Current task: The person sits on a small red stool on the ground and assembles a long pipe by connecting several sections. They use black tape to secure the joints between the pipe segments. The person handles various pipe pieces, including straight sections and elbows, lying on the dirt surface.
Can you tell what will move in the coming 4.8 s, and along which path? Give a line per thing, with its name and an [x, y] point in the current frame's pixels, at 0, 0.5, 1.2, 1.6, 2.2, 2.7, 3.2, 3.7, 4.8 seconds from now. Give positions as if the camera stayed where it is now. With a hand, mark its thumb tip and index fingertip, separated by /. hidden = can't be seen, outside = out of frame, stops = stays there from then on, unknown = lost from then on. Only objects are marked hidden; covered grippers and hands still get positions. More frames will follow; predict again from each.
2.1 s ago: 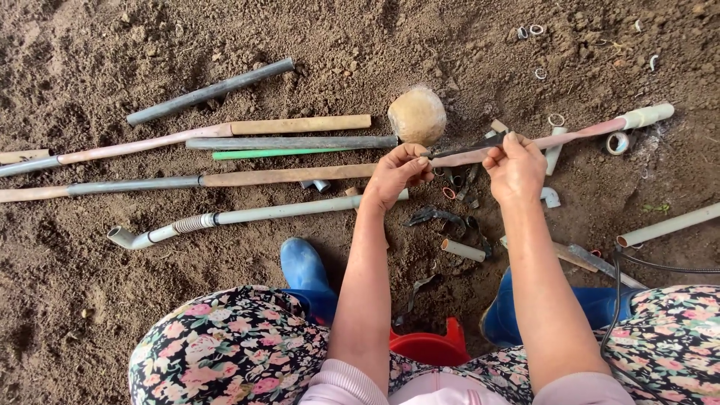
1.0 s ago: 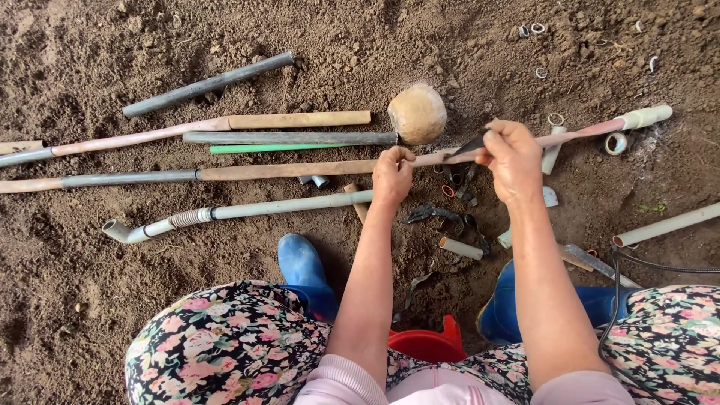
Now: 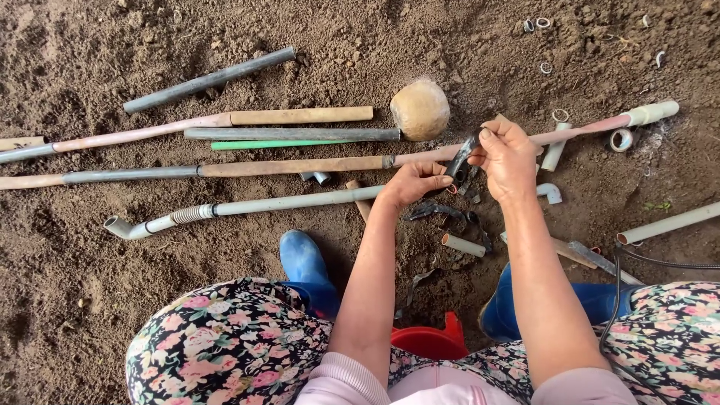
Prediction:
long pink, tan and grey hose assembly with pale end fitting: [326, 164] [326, 164] [326, 164] [326, 166] [317, 134] [315, 156] [317, 153] [320, 149] [324, 170]
black tape strip: [462, 155] [440, 148] [403, 142] [353, 173] [384, 183] [399, 179] [401, 178] [398, 169] [401, 154]
left hand: [452, 183]/[448, 179] [449, 171]/[435, 153] [401, 160]/[398, 156] [354, 174]/[355, 166] [381, 179]/[379, 180] [395, 170]/[397, 170] [398, 174]/[402, 175] [405, 179]/[400, 184] [397, 136]/[402, 147]
right hand: [484, 132]/[486, 129] [447, 143]/[453, 141] [409, 145]/[414, 140] [398, 162]/[400, 153] [388, 146]/[390, 139] [391, 164]/[397, 152] [394, 159]/[391, 146] [396, 153]/[390, 141] [395, 166]/[397, 165]

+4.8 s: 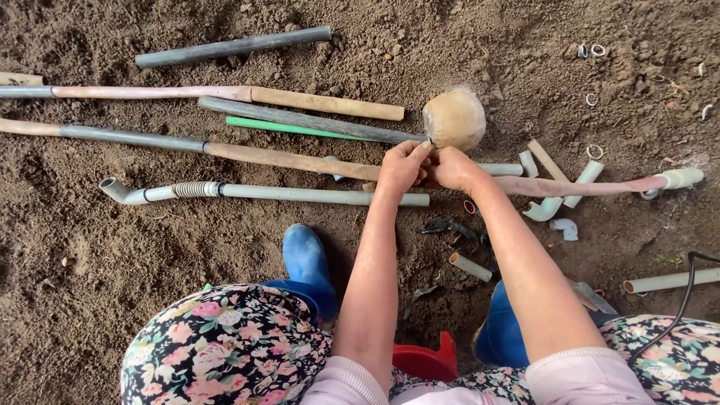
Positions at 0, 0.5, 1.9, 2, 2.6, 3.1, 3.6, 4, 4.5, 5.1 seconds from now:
long pink, tan and grey hose assembly with pale end fitting: [351, 170] [351, 166] [354, 165] [355, 165] [354, 162] [357, 156] [356, 158] [354, 161] [354, 162] [355, 167]
black tape strip: [428, 163] [419, 175] [424, 176] [425, 178] [425, 175] [426, 171] [428, 166] [424, 166] [420, 171] [420, 177]
crumpled black tape strip: [448, 225] [448, 225] [448, 225] [448, 225] [448, 225] [448, 225] [448, 225] [448, 225] [458, 226] [458, 237]
left hand: [428, 144]/[429, 155] [430, 182]/[422, 190] [434, 182]/[428, 172] [435, 187]/[429, 178] [439, 189]/[431, 194] [443, 194]/[434, 197] [435, 176]/[431, 177] [429, 164]/[423, 171] [450, 213]/[441, 216] [451, 233]/[444, 226]
right hand: [417, 173]/[418, 172] [420, 171]/[426, 176] [435, 182]/[427, 169] [436, 182]/[429, 168] [433, 178]/[430, 163] [433, 170]/[431, 153] [430, 169]/[425, 155] [428, 177]/[422, 168] [426, 178]/[425, 169] [425, 181]/[426, 173]

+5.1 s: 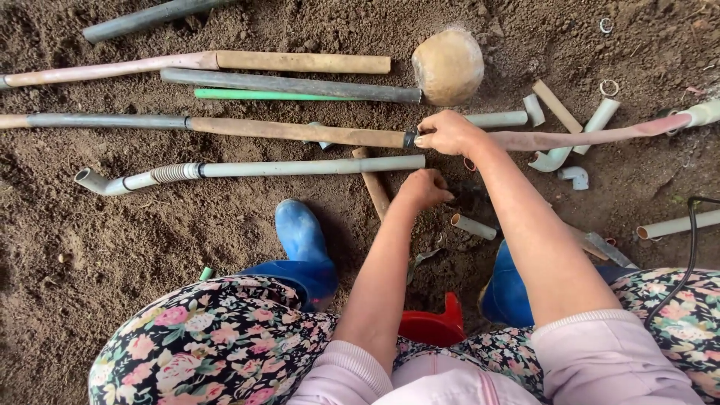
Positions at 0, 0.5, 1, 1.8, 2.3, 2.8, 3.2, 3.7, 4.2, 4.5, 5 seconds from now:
long pink, tan and grey hose assembly with pale end fitting: [338, 135] [340, 137] [340, 138] [346, 132] [342, 141] [334, 122] [346, 123] [345, 134] [342, 144] [345, 138] [353, 138]
black tape strip: [411, 138] [412, 141] [411, 143] [414, 141] [409, 146] [423, 121] [440, 122] [439, 136] [438, 148] [441, 137] [445, 141]
crumpled black tape strip: [456, 200] [410, 163] [402, 167] [382, 177] [384, 191] [413, 171] [423, 157] [439, 126] [441, 139] [446, 139] [455, 158]
left hand: [449, 196]/[442, 189] [414, 156]/[408, 157] [394, 168]/[395, 164] [368, 166]/[366, 180] [362, 182]/[370, 192] [406, 148]/[402, 146] [428, 133]/[429, 147] [439, 129]/[442, 125] [443, 128]/[441, 124] [444, 143]/[448, 146] [452, 164]/[457, 174]
right hand: [417, 142]/[418, 134] [415, 144]/[417, 136] [420, 143]/[418, 139] [422, 141]/[420, 136] [416, 144]/[415, 138] [433, 117]/[435, 106] [459, 113]/[460, 119] [452, 134]/[454, 130] [451, 143]/[445, 115] [453, 137]/[450, 117] [466, 159]/[450, 127]

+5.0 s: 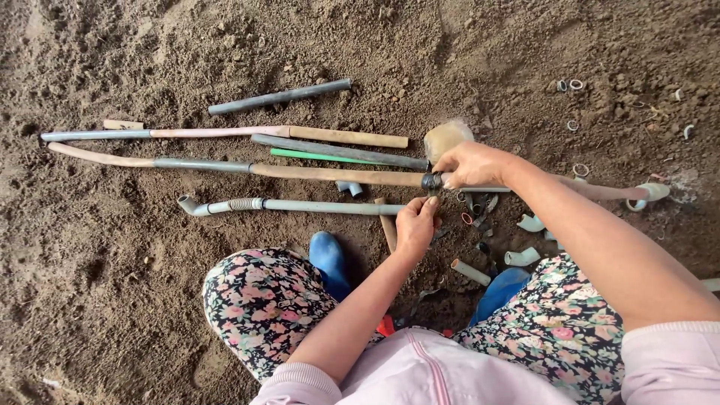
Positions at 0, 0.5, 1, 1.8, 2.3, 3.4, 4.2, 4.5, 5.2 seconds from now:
long pink, tan and grey hose assembly with pale end fitting: [369, 177] [359, 177] [350, 176] [348, 178] [361, 176] [362, 182] [356, 182] [345, 186] [360, 177]
black tape strip: [429, 181] [421, 179] [413, 177] [411, 178] [419, 178] hidden [417, 185] [406, 185] [420, 179]
crumpled black tape strip: [433, 190] [428, 175] [418, 164] [415, 164] [422, 186] [429, 182] [427, 174] [415, 180] [427, 183]
left hand: [434, 197]/[439, 205] [428, 161]/[426, 179] [423, 137]/[422, 150] [432, 135]/[418, 142] [426, 199]/[418, 197] [441, 188]/[439, 203] [429, 155]/[421, 163] [420, 166]/[414, 168] [429, 199]/[406, 180]
right hand: [441, 192]/[433, 173] [432, 194]/[428, 182] [428, 189]/[430, 181] [430, 192]/[426, 182] [435, 193]/[427, 179] [433, 191]/[427, 177] [429, 200]/[439, 191] [429, 197]/[422, 170] [443, 197]/[435, 181]

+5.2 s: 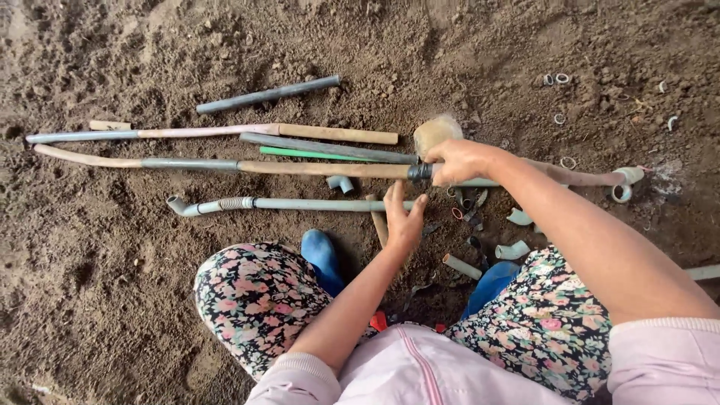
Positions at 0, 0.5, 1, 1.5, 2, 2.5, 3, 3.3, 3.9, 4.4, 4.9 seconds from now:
crumpled black tape strip: [421, 177] [418, 179] [423, 174] [422, 174] [416, 162] [418, 164] [412, 173] [421, 169] [423, 170] [425, 168] [422, 162]
left hand: [422, 193]/[400, 174] [422, 186]/[421, 195] [427, 197]/[428, 202] [420, 190]/[427, 201] [411, 134]/[414, 149] [423, 145]/[417, 154] [427, 149]/[413, 150] [419, 179]/[415, 186] [433, 176]/[430, 177] [433, 181]/[436, 186] [419, 160]/[422, 175]
right hand: [437, 190]/[429, 175] [435, 187]/[423, 177] [432, 184]/[428, 164] [431, 182]/[426, 165] [429, 180]/[434, 172] [430, 182]/[435, 174] [428, 180]/[421, 167] [436, 179]/[426, 161] [435, 183]/[427, 166] [439, 179]/[426, 162] [430, 176]/[415, 165]

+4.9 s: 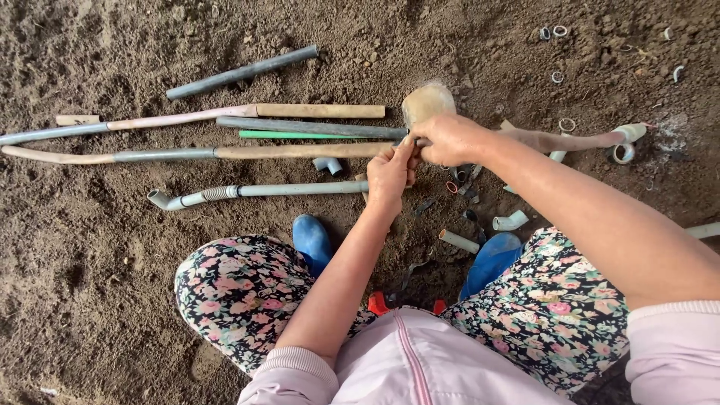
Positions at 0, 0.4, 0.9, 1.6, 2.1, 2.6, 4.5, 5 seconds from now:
long pink, tan and grey hose assembly with pale end fitting: [341, 150] [342, 147] [339, 151] [334, 157] [339, 149] [339, 142] [370, 131] [347, 123]
black tape strip: [403, 144] [401, 145] [400, 152] hidden hidden hidden [420, 135] [420, 124]
crumpled black tape strip: [413, 142] [407, 145] [407, 151] hidden hidden hidden [424, 135] [425, 124]
left hand: [409, 140]/[415, 156] [404, 150]/[409, 162] [416, 153]/[414, 158] [405, 150]/[405, 159] [395, 138]/[398, 146] [387, 132]/[388, 140] [433, 135]/[431, 141] [436, 126]/[436, 127]
right hand: [422, 157]/[406, 146] [419, 154]/[410, 146] [417, 146]/[416, 149] [407, 149]/[408, 148] [553, 47]/[542, 48] [636, 156]/[605, 169] [657, 120]/[666, 116] unknown

